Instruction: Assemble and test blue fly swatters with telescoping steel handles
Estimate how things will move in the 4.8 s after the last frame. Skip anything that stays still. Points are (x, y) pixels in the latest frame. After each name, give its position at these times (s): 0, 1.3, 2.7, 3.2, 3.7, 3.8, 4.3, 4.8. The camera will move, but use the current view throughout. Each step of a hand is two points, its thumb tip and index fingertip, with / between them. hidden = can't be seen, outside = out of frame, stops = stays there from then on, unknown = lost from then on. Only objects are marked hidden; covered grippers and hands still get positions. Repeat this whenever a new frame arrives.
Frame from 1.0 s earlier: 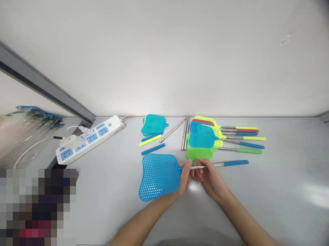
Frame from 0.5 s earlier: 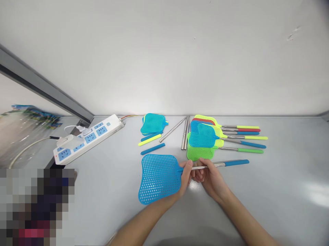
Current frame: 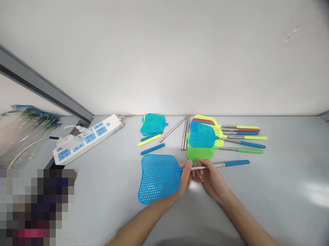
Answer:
blue fly swatter with blue grip: (172, 174) (170, 175) (163, 175) (166, 173) (168, 173) (168, 173) (171, 174) (173, 178)
left hand: (190, 162)/(193, 178) (189, 161)/(194, 184) (181, 162)/(187, 182) (183, 159)/(189, 178) (183, 159)/(191, 178) (184, 160)/(191, 178) (189, 160)/(192, 179) (193, 163)/(194, 181)
right hand: (201, 159)/(204, 174) (200, 159)/(203, 178) (211, 158)/(215, 177) (212, 153)/(215, 171) (202, 157)/(206, 170) stops

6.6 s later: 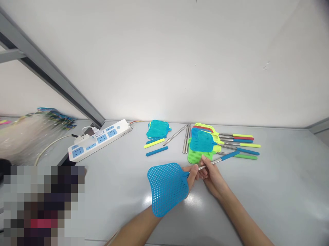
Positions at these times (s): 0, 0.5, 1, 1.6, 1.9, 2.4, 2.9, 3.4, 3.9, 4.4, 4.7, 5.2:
blue fly swatter with blue grip: (178, 181) (179, 181) (192, 165) (197, 157) (197, 157) (198, 157) (198, 158) (202, 160) (205, 166) (198, 156) (196, 155) (197, 154)
right hand: (204, 156)/(203, 167) (206, 157)/(204, 166) (218, 151)/(217, 159) (224, 151)/(222, 158) (224, 151)/(222, 158) (224, 151)/(222, 158) (222, 151)/(221, 158) (230, 151)/(228, 161) (232, 152)/(232, 161) (234, 154)/(233, 153) (234, 155)/(237, 152) (225, 154)/(220, 151)

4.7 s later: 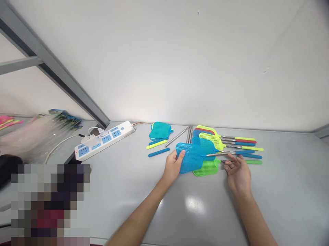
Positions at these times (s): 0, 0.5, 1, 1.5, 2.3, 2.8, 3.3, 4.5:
left hand: (185, 151)/(185, 158) (183, 153)/(184, 158) (183, 153)/(185, 155) (183, 153)/(187, 156) (184, 154)/(187, 157) (184, 154)/(187, 155) (171, 148)/(173, 144) (170, 147)/(168, 149)
right hand: (236, 158)/(239, 155) (226, 156)/(222, 153) (227, 156)/(223, 154) (230, 156)/(227, 154) (230, 156)/(228, 155) (231, 156)/(228, 155) (229, 156)/(226, 154) (225, 155)/(221, 154)

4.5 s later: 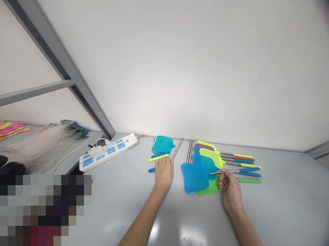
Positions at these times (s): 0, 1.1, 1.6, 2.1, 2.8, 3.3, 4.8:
telescoping steel rod: (176, 151) (196, 161) (208, 174) (219, 186) (221, 179) (220, 181) (217, 180)
blue handle grip: (157, 169) (168, 179) (180, 183) (188, 187) (211, 178) (209, 178) (196, 200)
left hand: (172, 161)/(170, 163) (180, 168)/(182, 172) (189, 175)/(191, 180) (193, 178)/(191, 187) (194, 160)/(197, 170) (200, 166)/(204, 161) (193, 177)/(194, 177)
right hand: (225, 172)/(221, 170) (214, 176)/(208, 170) (214, 177)/(206, 181) (223, 173)/(213, 183) (229, 172)/(216, 174) (225, 175)/(214, 171) (203, 170)/(202, 166)

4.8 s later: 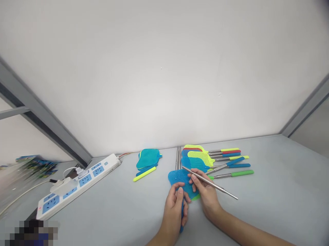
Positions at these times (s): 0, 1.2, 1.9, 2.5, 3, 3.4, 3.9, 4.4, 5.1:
telescoping steel rod: (209, 182) (204, 171) (203, 173) (209, 184) (207, 187) (213, 187) (213, 188) (209, 186) (209, 186)
blue handle grip: (182, 213) (183, 202) (187, 205) (191, 212) (193, 211) (197, 207) (198, 212) (195, 210) (196, 208)
left hand: (183, 187)/(185, 187) (191, 191)/(195, 194) (194, 194)/(196, 204) (199, 200)/(199, 219) (199, 200)/(201, 215) (203, 203)/(204, 212) (198, 204)/(200, 222) (197, 202)/(200, 221) (199, 202)/(203, 217)
right hand: (193, 175)/(192, 171) (200, 175)/(195, 180) (197, 183)/(193, 194) (199, 175)/(194, 187) (193, 182)/(186, 198) (206, 176)/(196, 183) (199, 183)/(189, 197) (197, 182)/(186, 199) (199, 180)/(192, 194)

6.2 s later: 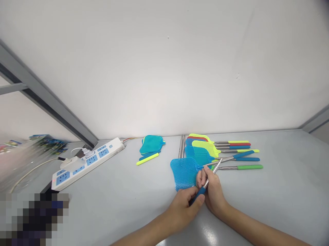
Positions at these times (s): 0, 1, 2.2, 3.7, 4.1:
left hand: (203, 195)/(199, 207) (200, 192)/(201, 206) (197, 189)/(200, 205) stops

